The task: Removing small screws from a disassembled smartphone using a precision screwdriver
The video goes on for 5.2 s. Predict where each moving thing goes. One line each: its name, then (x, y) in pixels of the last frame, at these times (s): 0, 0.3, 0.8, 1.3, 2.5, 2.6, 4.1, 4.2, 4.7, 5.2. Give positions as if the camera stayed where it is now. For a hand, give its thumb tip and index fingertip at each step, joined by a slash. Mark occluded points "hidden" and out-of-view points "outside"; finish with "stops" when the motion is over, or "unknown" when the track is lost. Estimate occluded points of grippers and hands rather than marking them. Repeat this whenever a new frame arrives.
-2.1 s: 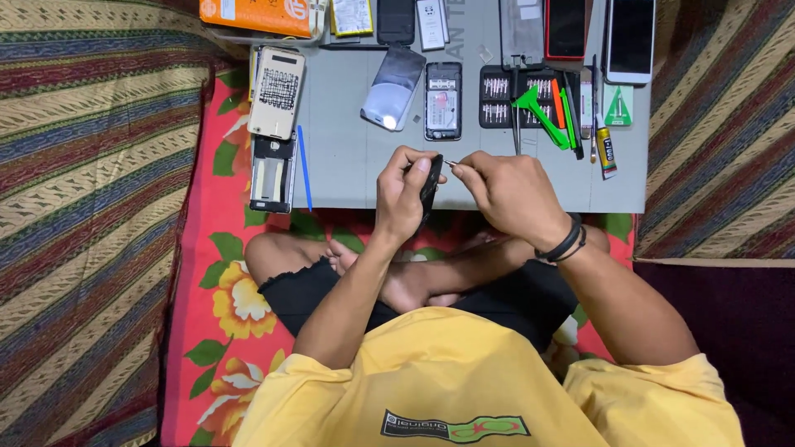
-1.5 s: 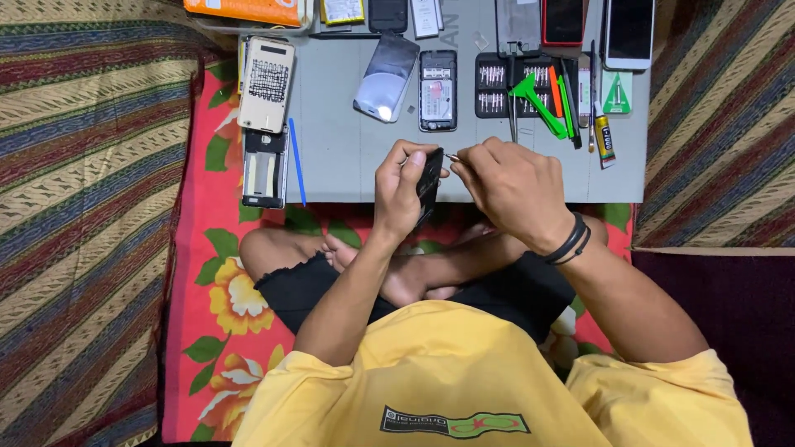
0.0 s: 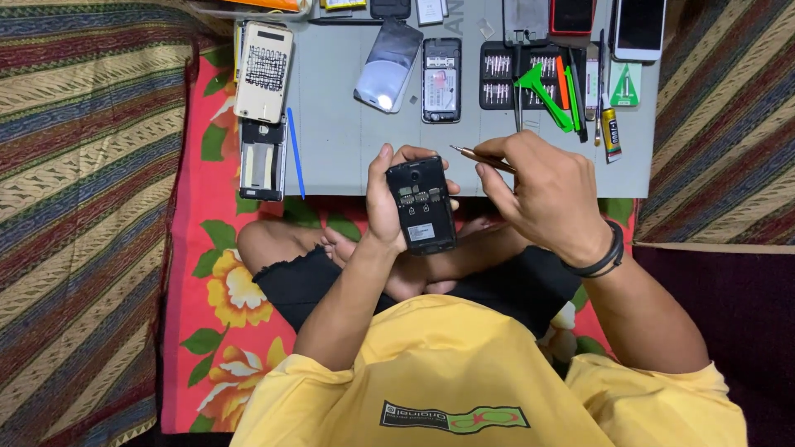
black smartphone with back cover removed: (421, 205) (421, 211) (426, 221) (428, 237) (429, 241) (431, 237) (430, 216) stops
copper precision screwdriver: (492, 161) (495, 163) (496, 166) (500, 169) (506, 166) (507, 165) (461, 177) (460, 177) (461, 174) (453, 173)
left hand: (382, 145)/(427, 156) (382, 149)/(428, 160) (387, 154)/(430, 161) (385, 186)/(437, 170) (398, 194)/(426, 178) (398, 194)/(427, 174) (377, 178)/(429, 170) stops
right hand: (479, 161)/(477, 151) (484, 161)/(479, 149) (485, 165)/(480, 152) (488, 170)/(490, 159) (501, 171)/(507, 158) (504, 169)/(509, 158) (461, 170)/(494, 175) (459, 168)/(495, 174) (465, 177)/(475, 156) (463, 168)/(500, 174)

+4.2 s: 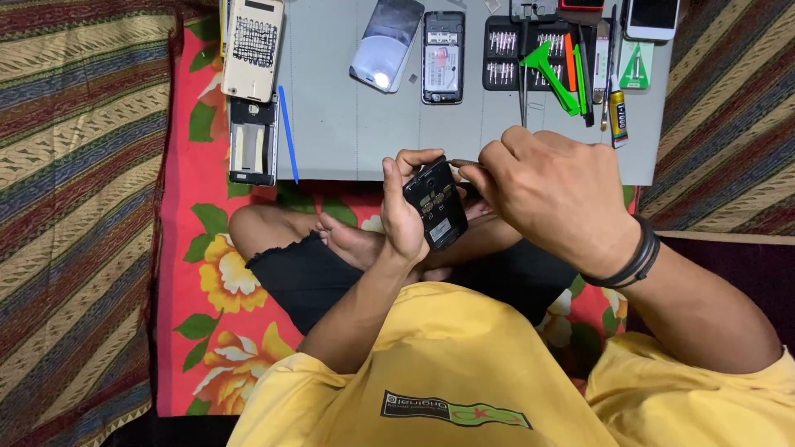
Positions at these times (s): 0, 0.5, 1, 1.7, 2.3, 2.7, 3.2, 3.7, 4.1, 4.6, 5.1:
left hand: (383, 163)/(436, 155) (385, 160)/(438, 152) (386, 162)/(439, 152) (394, 158)/(443, 154) (395, 155)/(443, 154) (393, 151)/(441, 149) stops
right hand: (469, 155)/(507, 162) (475, 165)/(487, 143) (473, 155)/(512, 162) (480, 159)/(499, 149) (478, 173)/(495, 155) (480, 152)/(500, 159) (474, 165)/(495, 154) (480, 169)/(489, 143) (478, 155)/(499, 160) (477, 169)/(488, 141) (477, 155)/(489, 156)

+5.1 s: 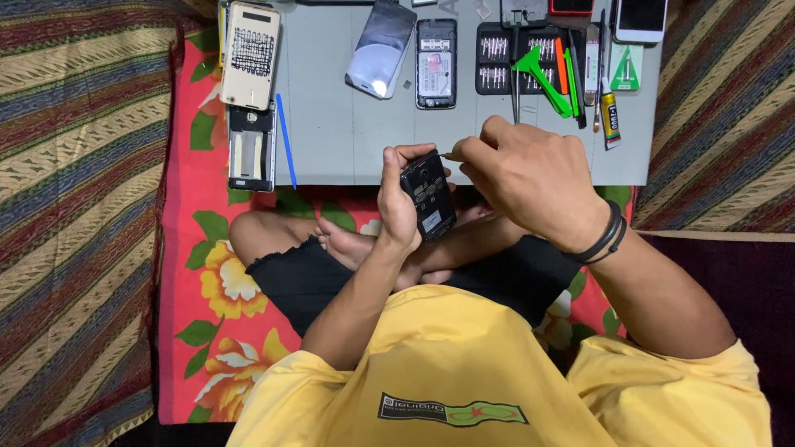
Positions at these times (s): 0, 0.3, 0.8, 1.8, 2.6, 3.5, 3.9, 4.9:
black smartphone with back cover removed: (429, 196) (427, 195) (429, 197) (428, 194) (398, 168) (400, 168) (401, 166) (402, 161)
copper precision screwdriver: (452, 156) (449, 156) (464, 157) (462, 155) (464, 191) (451, 196) (443, 196) (449, 190)
left hand: (382, 152)/(430, 149) (382, 151)/(428, 147) (383, 151)/(430, 147) (381, 147)/(427, 145) (336, 122)/(377, 116) (340, 123)/(377, 114) (345, 121)/(380, 112) (349, 116)/(383, 105)
right hand: (468, 156)/(481, 157) (466, 157)/(472, 157) (469, 158)/(484, 153) (470, 156)/(475, 149) (475, 195)/(482, 189) (459, 193)/(474, 199) (459, 185)/(469, 199) (460, 183)/(484, 185)

